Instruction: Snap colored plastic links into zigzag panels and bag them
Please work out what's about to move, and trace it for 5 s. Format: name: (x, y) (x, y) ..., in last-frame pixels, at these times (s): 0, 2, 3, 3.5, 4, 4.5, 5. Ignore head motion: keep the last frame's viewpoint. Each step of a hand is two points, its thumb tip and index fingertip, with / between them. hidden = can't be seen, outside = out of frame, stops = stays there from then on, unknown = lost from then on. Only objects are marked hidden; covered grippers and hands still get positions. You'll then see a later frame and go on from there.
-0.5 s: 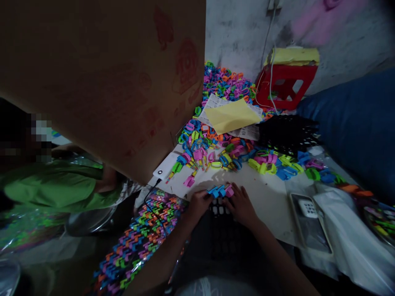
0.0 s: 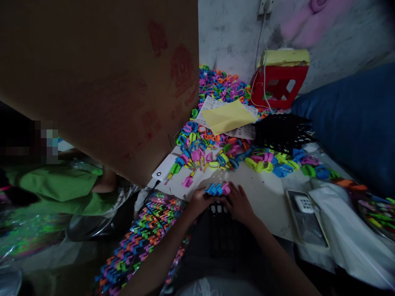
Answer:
black plastic grid rack: (222, 226) (213, 222) (217, 228) (215, 231) stops
blue plastic link: hidden hidden (233, 190) (229, 195) (222, 191) stops
left hand: (216, 196)/(213, 196) (210, 203)/(208, 199) (215, 199)/(211, 195) stops
right hand: (222, 199)/(221, 187) (190, 169)/(184, 158) (220, 196)/(218, 195) (219, 199)/(216, 192) (217, 200)/(215, 199) (230, 183)/(231, 185) (227, 195)/(228, 198)

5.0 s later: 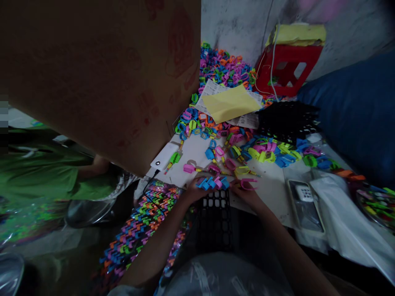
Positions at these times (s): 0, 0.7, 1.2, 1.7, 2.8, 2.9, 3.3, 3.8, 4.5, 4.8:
black plastic grid rack: (215, 218) (214, 218) (215, 216) (231, 204) (232, 218) (232, 218) (230, 219) (233, 204) (231, 202) (229, 209)
blue plastic link: (225, 183) (225, 181) (225, 181) (236, 170) hidden hidden hidden hidden hidden hidden
pink plastic link: (246, 184) (234, 182) (234, 181) (243, 169) (243, 168) (243, 168) (243, 168) (242, 168) (244, 167) (245, 168)
yellow plastic link: (242, 172) (242, 172) (242, 172) (254, 170) (225, 196) (225, 194) (215, 188) (218, 185) (219, 182) (219, 182)
pink plastic link: hidden hidden hidden hidden hidden hidden hidden hidden (264, 185) (234, 190)
left hand: (215, 190)/(209, 185) (215, 190)/(210, 184) (215, 190)/(212, 182) (226, 180)/(221, 174) (220, 198)/(214, 185) (221, 199)/(213, 186) (219, 191)/(212, 190) (215, 190)/(210, 186) (218, 188)/(216, 187) (216, 187)/(217, 187)
right hand: (229, 185)/(229, 188) (223, 191)/(218, 191) (225, 189)/(221, 189) (260, 178)/(259, 177) (216, 196)/(214, 193) (216, 194)/(214, 191) (215, 191)/(216, 192) (243, 181)/(240, 180) (247, 191)/(245, 188) (222, 190)/(222, 187)

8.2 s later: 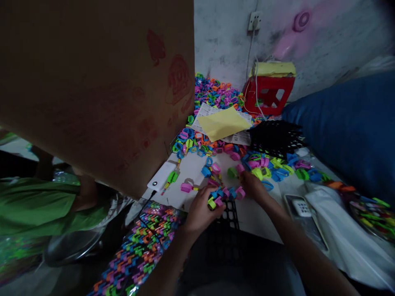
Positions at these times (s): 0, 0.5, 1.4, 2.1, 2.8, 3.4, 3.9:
black plastic grid rack: (226, 229) (229, 233) (230, 240) (231, 241) (230, 223) stops
pink plastic link: (240, 192) (248, 194) (248, 196) (246, 196) stops
yellow plastic link: (212, 203) (218, 202) (220, 209) (221, 208) (216, 209) stops
pink plastic link: (218, 201) (226, 202) (227, 209) stops
green plastic link: hidden (259, 210) (236, 211) (235, 205) stops
left hand: (222, 206)/(219, 189) (230, 206)/(226, 189) (240, 220)/(228, 189) (235, 208)/(226, 189) (191, 155)/(187, 152) (201, 173)/(201, 173) (207, 157)/(212, 151)

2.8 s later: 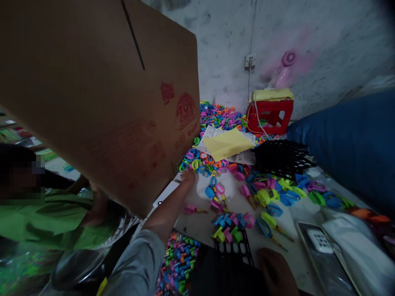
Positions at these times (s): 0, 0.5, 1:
left hand: (197, 174)/(194, 171) (206, 193)/(205, 193) (212, 176)/(217, 171)

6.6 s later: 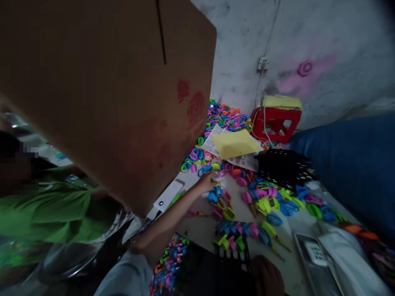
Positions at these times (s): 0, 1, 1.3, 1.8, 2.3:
orange plastic link: hidden hidden (233, 179) (236, 177) (239, 175)
left hand: (217, 182)/(220, 177) (226, 175)/(224, 177) (240, 182)/(238, 180) unknown
right hand: (259, 272)/(251, 262) (258, 276)/(247, 259) (260, 277)/(247, 259) (258, 274)/(246, 257) (258, 276)/(245, 255)

